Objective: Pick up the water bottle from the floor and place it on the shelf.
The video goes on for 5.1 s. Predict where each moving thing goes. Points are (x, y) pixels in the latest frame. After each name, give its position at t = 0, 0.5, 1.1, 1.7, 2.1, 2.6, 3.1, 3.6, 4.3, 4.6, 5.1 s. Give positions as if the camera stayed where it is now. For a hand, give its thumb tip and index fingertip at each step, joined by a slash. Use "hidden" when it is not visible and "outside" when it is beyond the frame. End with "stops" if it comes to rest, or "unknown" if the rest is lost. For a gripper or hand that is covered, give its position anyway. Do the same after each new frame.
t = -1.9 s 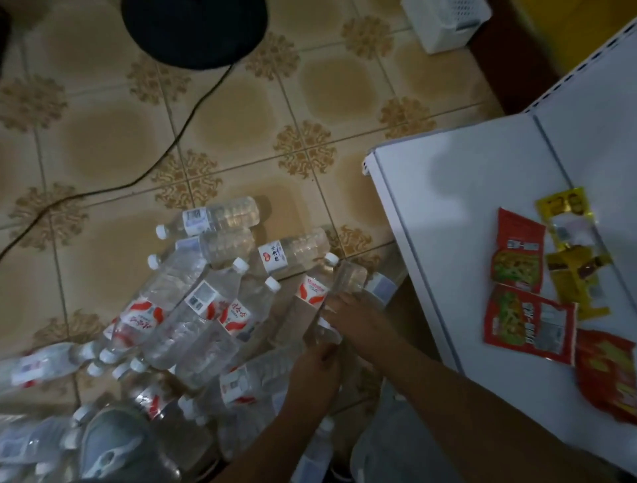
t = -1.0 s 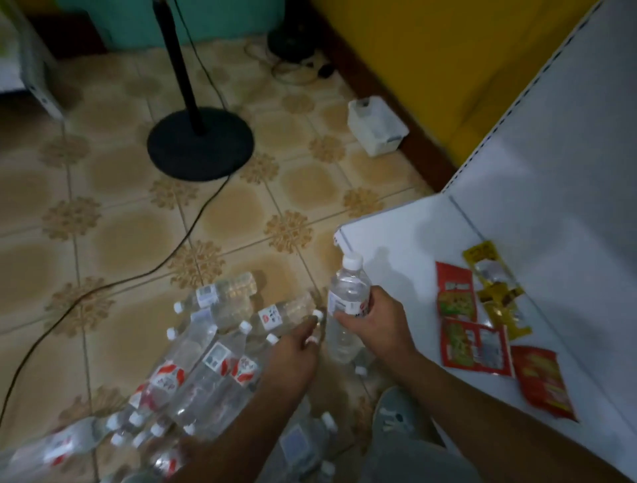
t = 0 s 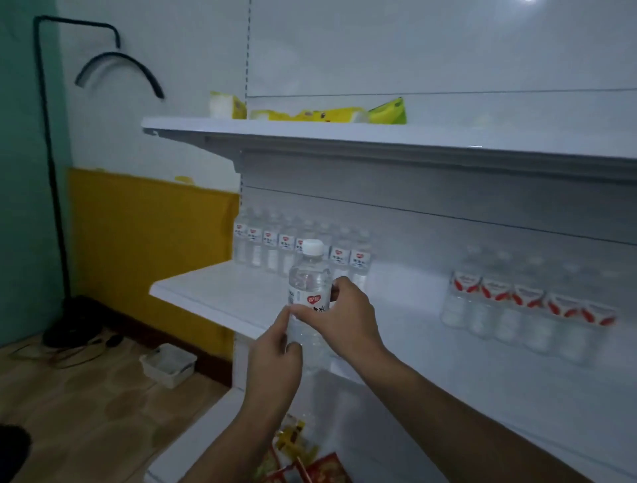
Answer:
clear water bottle with white heart-logo label: (311, 304) (395, 309) (384, 281) (377, 268) stops
clear water bottle with red and white label: outside outside outside outside outside outside outside outside outside (128, 479) (157, 317)
left hand: (292, 346)/(311, 302) (377, 336)/(384, 296) (381, 348)/(368, 328) (379, 343)/(369, 328) (338, 324)/(331, 311) (156, 429)/(147, 410) outside outside outside outside (141, 362)/(145, 321)
right hand: (290, 306)/(318, 293) (373, 304)/(405, 292) (370, 277)/(396, 274) (363, 267)/(391, 265) (349, 282)/(366, 279) (168, 373)/(192, 349) outside outside outside outside/(128, 470) (125, 329)/(162, 305)

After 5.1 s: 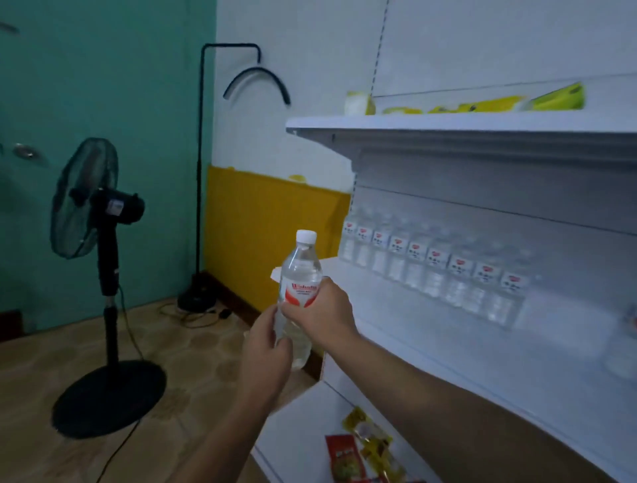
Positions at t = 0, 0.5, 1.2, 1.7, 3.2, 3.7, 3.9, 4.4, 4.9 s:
clear water bottle with red and white label: (299, 299) (490, 302) outside outside outside stops
left hand: (287, 337)/(294, 300) (470, 346)/(476, 302) outside outside outside (577, 430)/(556, 384) (432, 401)/(416, 363) (199, 472)/(190, 444) outside
right hand: (277, 304)/(303, 288) (458, 303)/(484, 288) outside outside outside outside (472, 339)/(477, 324) (258, 420)/(264, 407) outside

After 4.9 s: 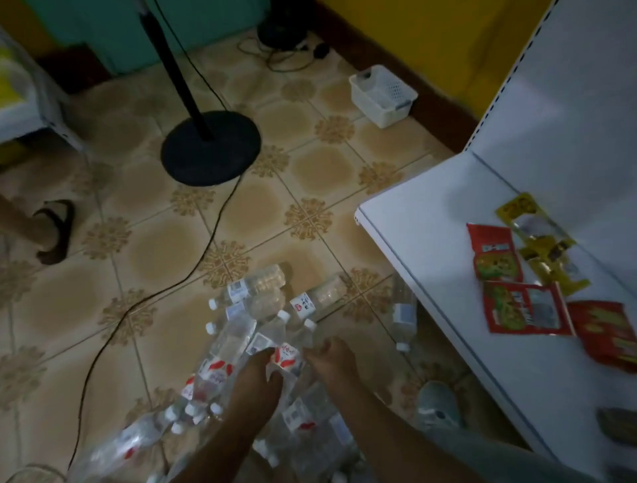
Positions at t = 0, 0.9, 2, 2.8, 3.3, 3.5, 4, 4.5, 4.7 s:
clear water bottle with red and white label: (285, 364) (308, 309) hidden hidden hidden hidden hidden hidden hidden
left hand: (276, 371)/(272, 345) (287, 342)/(302, 319) unknown
right hand: (302, 350)/(315, 347) (291, 308)/(308, 305) unknown

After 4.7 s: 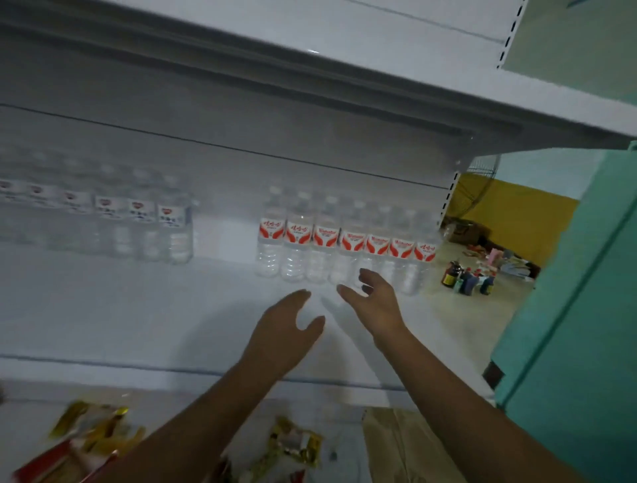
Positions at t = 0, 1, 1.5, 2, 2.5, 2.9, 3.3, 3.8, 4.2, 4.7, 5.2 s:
clear water bottle with red and white label: outside outside outside outside outside outside outside (267, 322) (347, 342) (290, 273) (272, 239)
left hand: (325, 313)/(310, 285) outside outside outside outside outside outside (234, 386)/(256, 313) (316, 391)/(328, 326) (291, 356)/(262, 315) (287, 357)/(264, 317)
right hand: (340, 285)/(361, 269) outside outside outside outside outside outside (243, 338)/(275, 304) (327, 355)/(349, 328) (271, 279)/(289, 269) (260, 247)/(277, 238)

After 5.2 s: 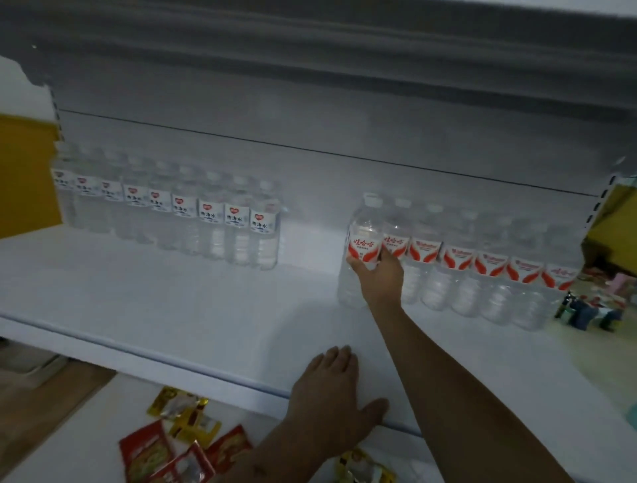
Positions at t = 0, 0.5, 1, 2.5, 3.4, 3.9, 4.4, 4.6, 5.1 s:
clear water bottle with red and white label: hidden hidden hidden outside outside (78, 366) (451, 427) (472, 415) (428, 290)
left hand: (385, 396)/(354, 340) (335, 381)/(312, 334) outside outside outside (117, 415)/(145, 330) (362, 453)/(388, 354) (404, 446)/(436, 378) (397, 391)/(373, 347)
right hand: (349, 259)/(367, 250) (329, 279)/(355, 258) outside outside outside (142, 363)/(166, 315) (391, 397)/(420, 350) (418, 398)/(447, 356) (405, 299)/(416, 281)

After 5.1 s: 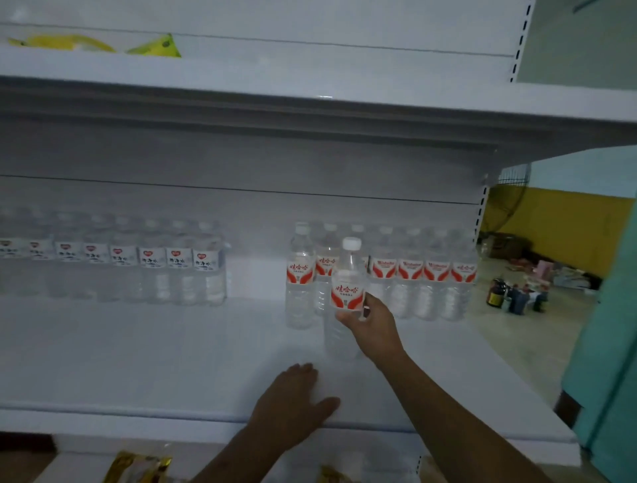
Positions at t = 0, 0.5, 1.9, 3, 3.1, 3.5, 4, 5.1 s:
clear water bottle with red and white label: (346, 299) (329, 277) hidden hidden hidden hidden (328, 279) (328, 279)
clear water bottle with red and white label: hidden hidden hidden outside outside outside outside (399, 340)
right hand: (336, 311)/(345, 293) (323, 291)/(333, 278) outside outside outside outside outside (380, 350)/(397, 319)

